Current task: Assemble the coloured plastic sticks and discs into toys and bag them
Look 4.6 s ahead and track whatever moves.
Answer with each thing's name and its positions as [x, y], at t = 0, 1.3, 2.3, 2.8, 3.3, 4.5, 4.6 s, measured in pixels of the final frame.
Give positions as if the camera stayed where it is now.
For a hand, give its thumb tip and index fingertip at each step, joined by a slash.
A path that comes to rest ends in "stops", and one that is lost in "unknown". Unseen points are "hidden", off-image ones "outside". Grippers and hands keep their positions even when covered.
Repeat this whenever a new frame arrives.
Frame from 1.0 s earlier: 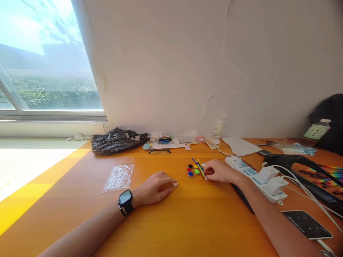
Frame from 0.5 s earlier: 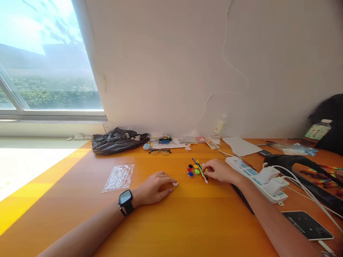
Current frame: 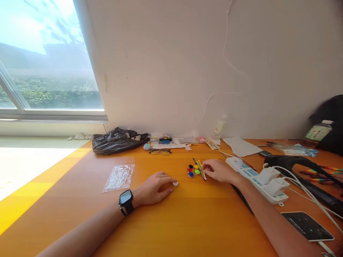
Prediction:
white plastic stick: [202, 170] [176, 180] [176, 181] [176, 182] [179, 183] [176, 183] [176, 183]
left hand: [174, 190]/[177, 185] [170, 181]/[174, 181] [168, 185]/[177, 184] [171, 188]/[177, 189] [170, 188]/[176, 188] [167, 176]/[172, 173] [167, 175]/[169, 176]
right hand: [205, 171]/[205, 173] [179, 180]/[176, 182] [183, 184]/[175, 184] [181, 184]/[176, 185] [182, 177]/[181, 179] [205, 150]/[205, 164] [203, 152]/[204, 163]

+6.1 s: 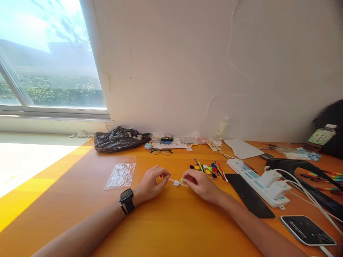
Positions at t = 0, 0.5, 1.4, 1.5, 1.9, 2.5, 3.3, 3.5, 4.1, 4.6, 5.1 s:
green plastic disc: [183, 180] [179, 177] [175, 186] stops
green plastic stick: [201, 166] [201, 166] [201, 166] [201, 166] [201, 166] [198, 165] [182, 170] [179, 176] [176, 181] [176, 182] [177, 184]
left hand: [168, 176]/[170, 179] [174, 187]/[175, 188] [170, 180]/[172, 182] [171, 184]/[174, 185] [175, 192]/[179, 187] [176, 192]/[177, 191] [174, 188]/[178, 181] [170, 180]/[175, 173] [169, 182]/[175, 186] [169, 184]/[177, 187] [170, 189]/[173, 192]
right hand: [183, 179]/[185, 182] [180, 176]/[180, 179] [175, 186]/[179, 190] [176, 185]/[178, 190] [202, 165]/[202, 169] [202, 168]/[203, 171] [187, 167]/[187, 169] [181, 175]/[181, 175] [177, 181]/[180, 180] stops

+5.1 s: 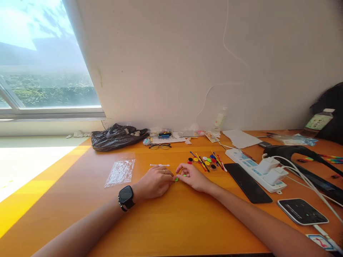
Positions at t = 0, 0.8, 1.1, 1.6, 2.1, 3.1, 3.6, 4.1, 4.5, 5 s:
green plastic disc: [176, 179] [175, 178] [175, 178] [177, 177] hidden hidden [157, 160] stops
green plastic stick: [176, 177] [175, 179] [175, 179] [181, 181] [167, 168] [160, 163] [156, 160] stops
blue plastic disc: [191, 167] [191, 167] [191, 167] [191, 167] [191, 167] [192, 167] [183, 168] [178, 179] hidden hidden
left hand: [170, 182]/[173, 185] [164, 166]/[169, 161] [172, 176]/[176, 168] [179, 201]/[186, 181] [165, 169]/[167, 169] [160, 166]/[165, 163] [168, 176]/[173, 169] [174, 185]/[180, 179] stops
right hand: [175, 176]/[177, 174] [183, 175]/[188, 192] [187, 158]/[189, 169] [197, 148]/[198, 157] [196, 154]/[196, 156] [191, 168]/[192, 166] [185, 171]/[184, 169] [186, 168]/[183, 165] [194, 159]/[194, 154] [192, 162]/[193, 158]

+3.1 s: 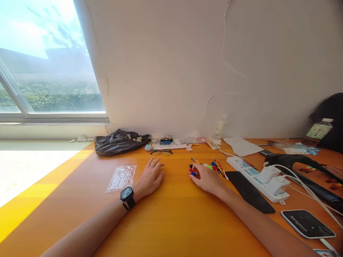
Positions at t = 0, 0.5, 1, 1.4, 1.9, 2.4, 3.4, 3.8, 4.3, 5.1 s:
blue plastic disc: [193, 174] [184, 175] [179, 186] hidden hidden hidden hidden hidden hidden [177, 186]
blue plastic stick: [193, 161] [193, 161] [193, 161] [193, 161] [193, 161] [193, 161] [194, 161] [193, 163] [192, 159] [183, 171]
left hand: [162, 172]/[166, 170] [169, 183]/[175, 176] [176, 192]/[182, 186] [176, 193]/[181, 188] [176, 192]/[182, 188] stops
right hand: [192, 175]/[194, 173] [186, 178]/[185, 176] [187, 175]/[184, 172] [195, 166]/[195, 161] [193, 169]/[194, 165] [193, 170]/[193, 163] [193, 168]/[193, 164] [192, 170]/[193, 165] [195, 166]/[193, 161] [187, 172]/[183, 172]

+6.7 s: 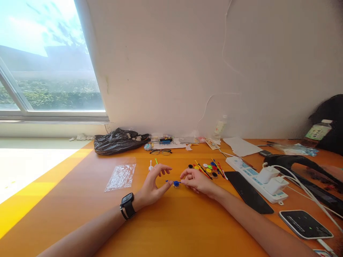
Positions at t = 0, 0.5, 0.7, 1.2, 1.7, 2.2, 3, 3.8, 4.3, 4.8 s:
left hand: [172, 181]/[172, 172] [175, 191]/[180, 187] [175, 191]/[180, 188] [175, 188]/[177, 193] [176, 189]/[180, 189] [174, 189]/[181, 187] [173, 189]/[179, 186] stops
right hand: [179, 182]/[182, 180] [179, 181]/[182, 179] [179, 180]/[182, 179] [178, 180]/[182, 180] [185, 170]/[187, 173] [181, 176]/[184, 183] [186, 180]/[181, 183] [187, 184]/[180, 182] [187, 186]/[179, 186] [187, 190]/[184, 195]

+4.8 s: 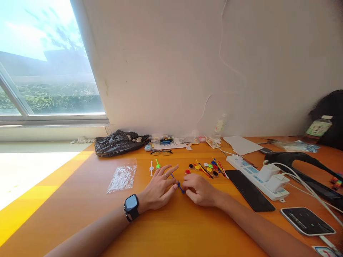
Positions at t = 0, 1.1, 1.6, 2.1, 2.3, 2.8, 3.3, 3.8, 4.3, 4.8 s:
left hand: [175, 187]/[178, 187] [176, 187]/[180, 185] [176, 187]/[178, 188] [175, 187]/[178, 187] [176, 186]/[178, 188] [176, 187]/[178, 187] [176, 186]/[180, 184] [175, 183]/[179, 177] [181, 199]/[187, 187] [171, 181]/[169, 168]
right hand: [188, 190]/[185, 195] [190, 185]/[176, 182] [188, 191]/[180, 198] [188, 188]/[184, 193] [187, 191]/[180, 195] [190, 190]/[185, 193] [189, 182]/[179, 174] [190, 168]/[201, 180] [202, 156]/[200, 165] [201, 161]/[200, 164]

